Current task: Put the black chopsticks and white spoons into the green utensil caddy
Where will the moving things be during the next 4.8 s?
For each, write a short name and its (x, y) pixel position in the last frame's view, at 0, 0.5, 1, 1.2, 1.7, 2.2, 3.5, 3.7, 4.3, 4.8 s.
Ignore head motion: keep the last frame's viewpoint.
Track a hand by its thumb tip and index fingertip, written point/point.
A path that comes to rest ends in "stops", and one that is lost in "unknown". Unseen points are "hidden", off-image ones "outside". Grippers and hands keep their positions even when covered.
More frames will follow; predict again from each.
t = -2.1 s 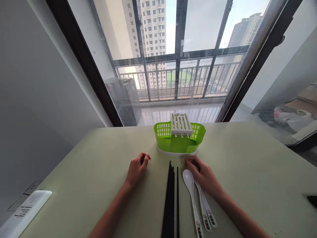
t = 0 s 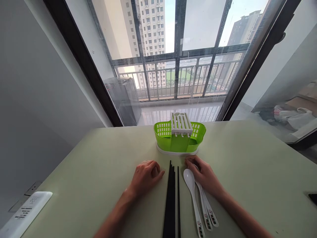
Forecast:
pair of black chopsticks: (167, 200) (168, 200) (146, 198) (134, 186) (146, 151) (154, 152) (168, 151) (166, 152) (147, 112) (168, 118)
left hand: (163, 171)/(158, 174) (171, 186)/(162, 180) (152, 179)/(153, 177) (140, 177)/(146, 178) (148, 152)/(148, 148) (155, 152)/(153, 148) (163, 148)/(161, 148) (158, 147)/(157, 148) (143, 110)/(140, 109) (170, 114)/(167, 113)
right hand: (188, 162)/(186, 163) (188, 162)/(186, 162) (188, 162)/(186, 163) (188, 162)/(186, 163) (188, 162)/(187, 163) (189, 161)/(186, 162) (191, 161)/(187, 162) (190, 162)/(187, 160) (195, 158)/(192, 153) (193, 157)/(191, 153)

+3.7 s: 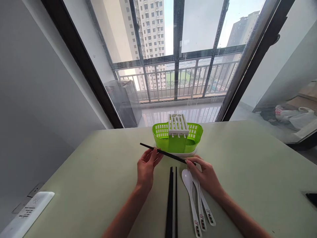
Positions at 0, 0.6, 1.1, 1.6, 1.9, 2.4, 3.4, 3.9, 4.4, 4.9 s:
pair of black chopsticks: (163, 153) (143, 115) (165, 119) (167, 123) stops
pair of black chopsticks: (169, 203) (169, 203) (169, 203) (169, 203) (169, 203) (169, 203) (152, 195) (136, 171) (141, 164) (133, 157)
left hand: (156, 148)/(156, 149) (140, 112)/(138, 111) (168, 116)/(165, 115) (158, 126)/(157, 121) (157, 130)/(160, 126) (157, 155)/(154, 163) (157, 177)/(154, 174) (146, 165)/(147, 165) (149, 162)/(149, 164) (133, 152)/(139, 153)
right hand: (188, 162)/(185, 161) (192, 159)/(190, 154) (190, 158)/(189, 153) (190, 158)/(188, 154) (191, 159)/(189, 155) (191, 159)/(189, 157) stops

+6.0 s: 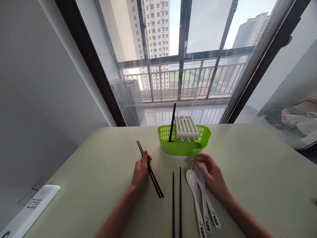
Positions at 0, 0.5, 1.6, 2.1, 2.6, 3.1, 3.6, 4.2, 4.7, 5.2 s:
pair of black chopsticks: (150, 169) (163, 167) (168, 162) (169, 163) (168, 164) (129, 125) (165, 122) (170, 122) stops
left hand: (148, 150)/(151, 161) (159, 157)/(163, 167) (160, 157)/(164, 158) (162, 159)/(166, 159) (160, 159)/(163, 160) (129, 123)/(128, 123) (171, 122)/(167, 120) (146, 118)/(147, 121) (182, 198)/(172, 187) unknown
right hand: (197, 162)/(196, 158) (189, 178)/(185, 173) (187, 173)/(182, 168) (187, 174)/(181, 168) (188, 177)/(180, 169) (189, 174)/(187, 167) (190, 172)/(187, 167) (196, 166)/(192, 161) (211, 155)/(209, 154) (209, 156)/(207, 155)

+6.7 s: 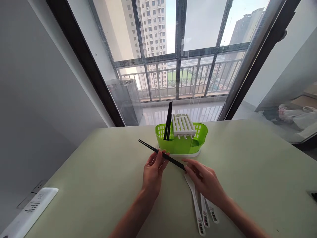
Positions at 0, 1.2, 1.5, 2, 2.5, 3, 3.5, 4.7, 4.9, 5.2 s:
pair of black chopsticks: (162, 155) (160, 120) (161, 121) (164, 119) stops
white spoon: (211, 209) (211, 209) (211, 209) (211, 209) (211, 209) (215, 197) (211, 176) (163, 139) (164, 139) (168, 137)
left hand: (162, 152)/(160, 152) (164, 117)/(161, 116) (166, 117)/(162, 118) (138, 136)/(137, 139) (139, 146)/(139, 147) (140, 148)/(141, 149) (141, 149)/(143, 152) (144, 152)/(144, 154) stops
right hand: (187, 169)/(182, 162) (192, 162)/(189, 159) (192, 162)/(189, 158) (197, 157)/(194, 156) (203, 161)/(203, 160) (209, 172)/(211, 173) (223, 149)/(223, 148) (172, 139)/(168, 141) (171, 142)/(167, 139) (186, 158)/(178, 151)

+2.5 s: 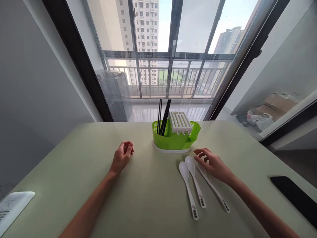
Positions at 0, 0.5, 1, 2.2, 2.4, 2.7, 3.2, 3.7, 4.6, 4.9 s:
white spoon: (212, 186) (210, 186) (214, 165) (163, 135) (164, 135) (167, 134) stops
white spoon: (195, 180) (195, 180) (195, 180) (195, 180) (195, 180) (195, 180) (196, 181) (198, 173) (142, 120) (153, 124)
left hand: (134, 143)/(133, 144) (135, 145)/(135, 146) (135, 146)/(137, 149) (138, 149)/(138, 152) (138, 150)/(138, 152) (139, 150)/(139, 153) (138, 150)/(138, 153) (144, 155)/(143, 156) (129, 122)/(130, 119) (149, 125)/(150, 121)
right hand: (196, 156)/(194, 156) (200, 166)/(200, 167) (216, 144)/(215, 144) (170, 135)/(166, 138) (170, 138)/(166, 136) (184, 153)/(179, 146) (196, 182)/(199, 182) (198, 182)/(203, 192) (205, 192)/(199, 189) (201, 197)/(195, 193)

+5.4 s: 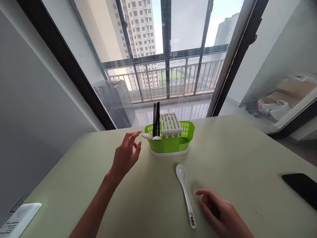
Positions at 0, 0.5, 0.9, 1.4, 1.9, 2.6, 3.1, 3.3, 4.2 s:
green utensil caddy: (170, 137) (170, 137) (170, 137) (170, 137) (170, 137) (170, 137) (169, 139) (170, 137) (204, 128)
white spoon: (185, 191) (186, 193) (185, 209) (174, 199) (135, 118) (146, 134) stops
left hand: (141, 143)/(142, 135) (181, 172)/(179, 172) (176, 177)/(173, 172) (165, 172)/(163, 177) (123, 114)/(123, 112) (140, 134)/(141, 130) (125, 161)/(128, 159) (129, 165)/(132, 164) (130, 166)/(133, 164)
right hand: (200, 203)/(196, 199) (200, 201)/(197, 201) (199, 202)/(197, 202) (200, 204)/(197, 204) (200, 205)/(197, 204) (200, 201)/(197, 201) (185, 154)/(187, 144) (185, 150)/(187, 142) (219, 139)/(225, 132)

